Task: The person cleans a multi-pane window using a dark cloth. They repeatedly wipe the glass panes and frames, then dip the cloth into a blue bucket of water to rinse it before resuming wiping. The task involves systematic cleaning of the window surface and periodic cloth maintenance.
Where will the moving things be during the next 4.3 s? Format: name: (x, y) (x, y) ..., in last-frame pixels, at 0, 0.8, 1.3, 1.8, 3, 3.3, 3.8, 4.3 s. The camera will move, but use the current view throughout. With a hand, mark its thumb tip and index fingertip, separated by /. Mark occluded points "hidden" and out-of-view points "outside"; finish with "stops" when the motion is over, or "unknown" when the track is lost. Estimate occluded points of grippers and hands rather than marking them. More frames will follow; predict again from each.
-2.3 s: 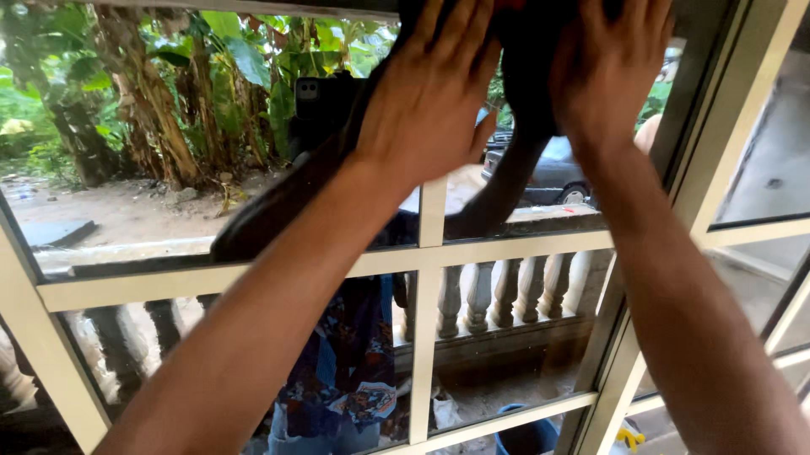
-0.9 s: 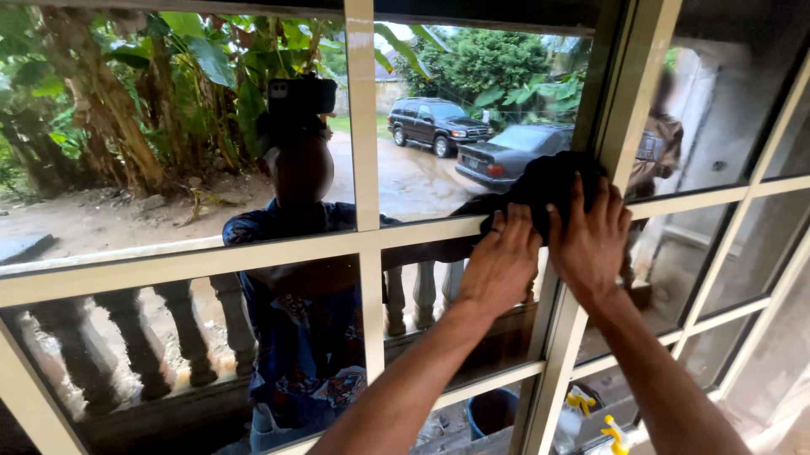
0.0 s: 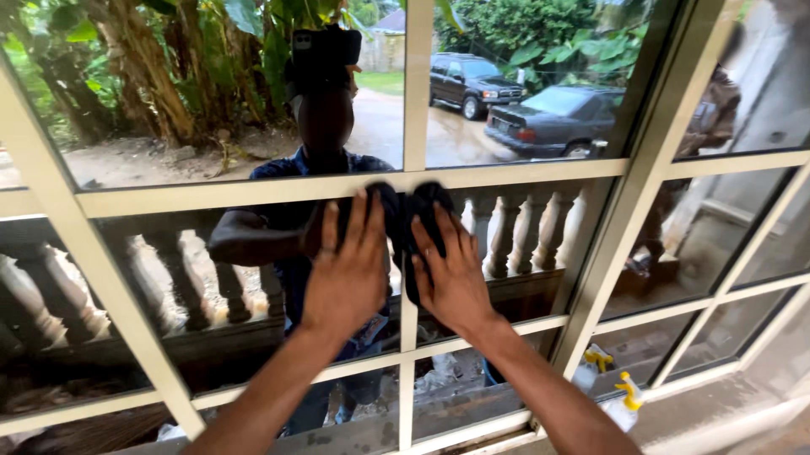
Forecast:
dark cloth: (408, 227) (400, 367) (267, 399) (220, 348) (267, 393) outside outside outside
left hand: (379, 263)/(375, 222) (383, 419)/(374, 377) (265, 431)/(248, 398) (228, 393)/(201, 352) (259, 428)/(240, 397) outside outside outside
right hand: (420, 261)/(418, 221) (415, 390)/(415, 355) (278, 428)/(282, 390) (234, 380)/(222, 348) (286, 413)/(268, 375) outside/(288, 446) outside outside

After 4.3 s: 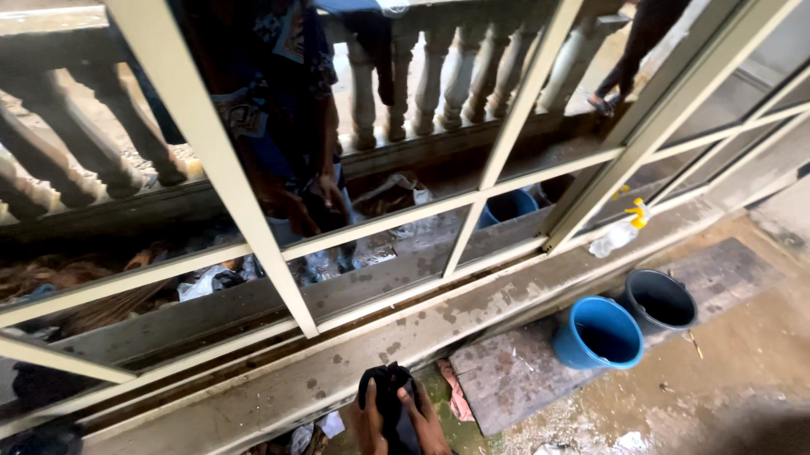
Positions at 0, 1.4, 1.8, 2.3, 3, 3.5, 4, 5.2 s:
dark cloth: (390, 399) (429, 372) (393, 336) (378, 282) (305, 290) (250, 309) (281, 326) (325, 322)
left hand: (371, 381)/(375, 379) (393, 367)/(396, 362) (361, 339)/(352, 334) (363, 291)/(332, 270) (284, 294)/(267, 291) (245, 328)/(236, 330) (277, 345)/(266, 351) (328, 345)/(315, 345)
right hand: (402, 393)/(417, 379) (449, 356)/(438, 351) (425, 332)/(415, 302) (395, 303)/(414, 268) (324, 307)/(322, 255) (275, 338)/(269, 270) (307, 341)/(286, 301) (341, 349)/(332, 342)

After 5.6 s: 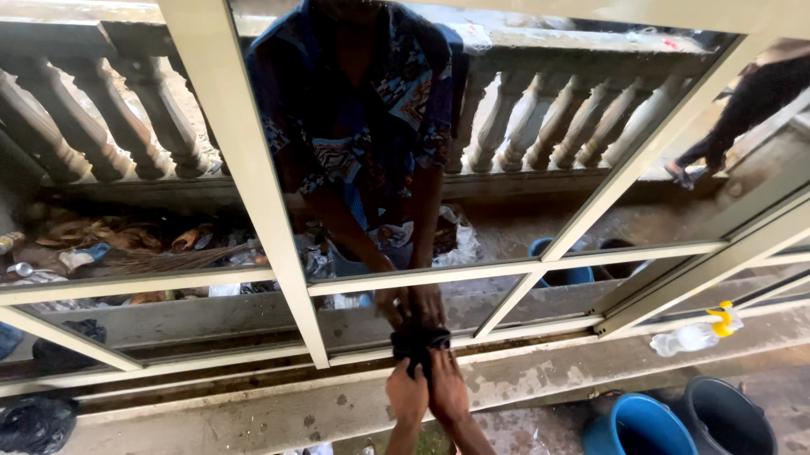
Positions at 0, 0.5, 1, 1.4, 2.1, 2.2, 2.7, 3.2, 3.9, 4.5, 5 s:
dark cloth: (419, 346) (399, 354) (321, 377) (399, 351) (449, 345) (455, 339) (500, 298) (457, 338) (489, 427) (559, 444) outside
left hand: (418, 367)/(406, 361) (390, 377)/(377, 369) (322, 392)/(309, 391) (402, 368)/(389, 364) (441, 354)/(430, 351) (445, 349)/(437, 345) (483, 305)/(471, 293) (448, 344)/(439, 338) (463, 402)/(465, 400) (533, 436)/(537, 420) outside/(643, 444)
right hand: (424, 368)/(432, 347) (399, 386)/(408, 358) (332, 402)/(327, 377) (409, 378)/(411, 354) (462, 364)/(475, 331) (472, 353)/(482, 319) (522, 300)/(534, 278) (479, 348)/(480, 329) (511, 431)/(512, 409) (594, 454)/(581, 430) outside

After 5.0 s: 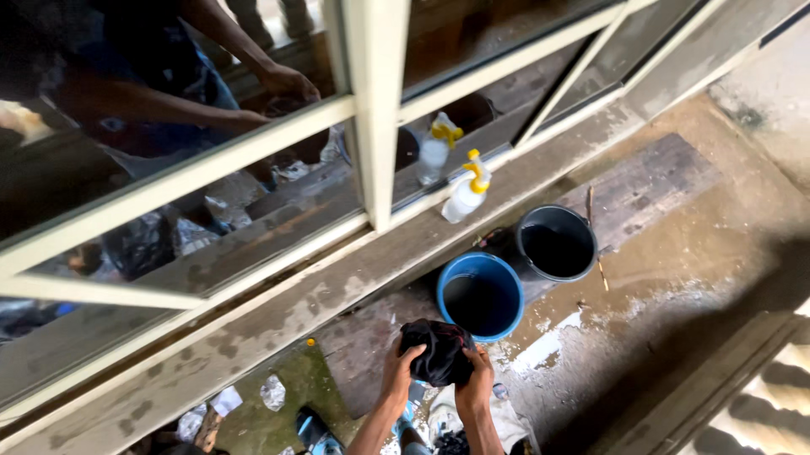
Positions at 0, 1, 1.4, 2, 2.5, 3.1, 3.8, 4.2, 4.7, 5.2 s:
dark cloth: (437, 351) (470, 311) (458, 307) (465, 314) (469, 327) (474, 342) (473, 329) (480, 326) (474, 322) (483, 325)
left hand: (422, 346)/(419, 330) (468, 317)/(454, 315) (465, 314)/(458, 322) (452, 315)/(448, 328) (458, 306)/(477, 317) (467, 305)/(463, 329) (472, 308)/(470, 315) (470, 309)/(462, 320) (462, 311)/(458, 327) (486, 308)/(474, 316)
right hand: (467, 352)/(467, 342) (470, 324)/(475, 324) (463, 309)/(464, 305) (480, 301)/(477, 302) (491, 335)/(485, 328) (494, 318)/(480, 317) (488, 317)/(480, 328) (493, 318)/(497, 319) (472, 317)/(488, 316) (498, 320)/(486, 329)

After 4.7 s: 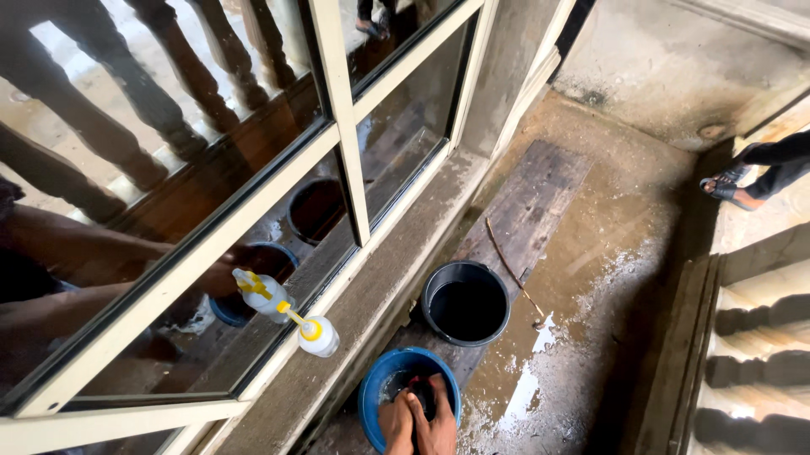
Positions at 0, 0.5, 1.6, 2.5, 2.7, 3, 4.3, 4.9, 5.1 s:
dark cloth: (420, 394) (429, 395) (435, 387) (432, 390) (435, 389) (446, 382) outside outside outside
left hand: (405, 386)/(409, 403) (424, 376)/(417, 388) (408, 363)/(422, 367) (417, 363)/(409, 373) (420, 363)/(412, 372) (432, 361)/(416, 362) outside outside outside
right hand: (412, 397)/(430, 383) (441, 383)/(435, 395) (444, 395)/(455, 360) (445, 359)/(438, 363) (453, 355)/(446, 359) (475, 346)/(458, 356) outside outside outside

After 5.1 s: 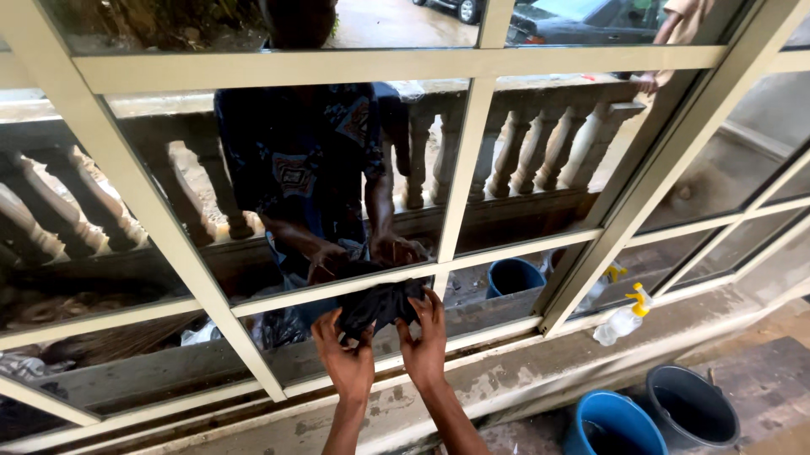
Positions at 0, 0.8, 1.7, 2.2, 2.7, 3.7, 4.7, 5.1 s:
dark cloth: (378, 307) (365, 360) (314, 343) (325, 369) (315, 361) (301, 369) (391, 355) (340, 368)
left hand: (364, 328)/(340, 305) (350, 385)/(337, 368) (302, 359)/(281, 347) (319, 396)/(297, 389) (307, 378)/(302, 367) (296, 381)/(277, 366) (389, 374)/(374, 358) (335, 393)/(317, 380)
right hand: (401, 319)/(411, 296) (390, 369)/(393, 357) (341, 356)/(347, 331) (350, 386)/(355, 370) (319, 384)/(336, 360) (316, 375)/(320, 361) (410, 369)/(416, 357) (360, 384)/(365, 364)

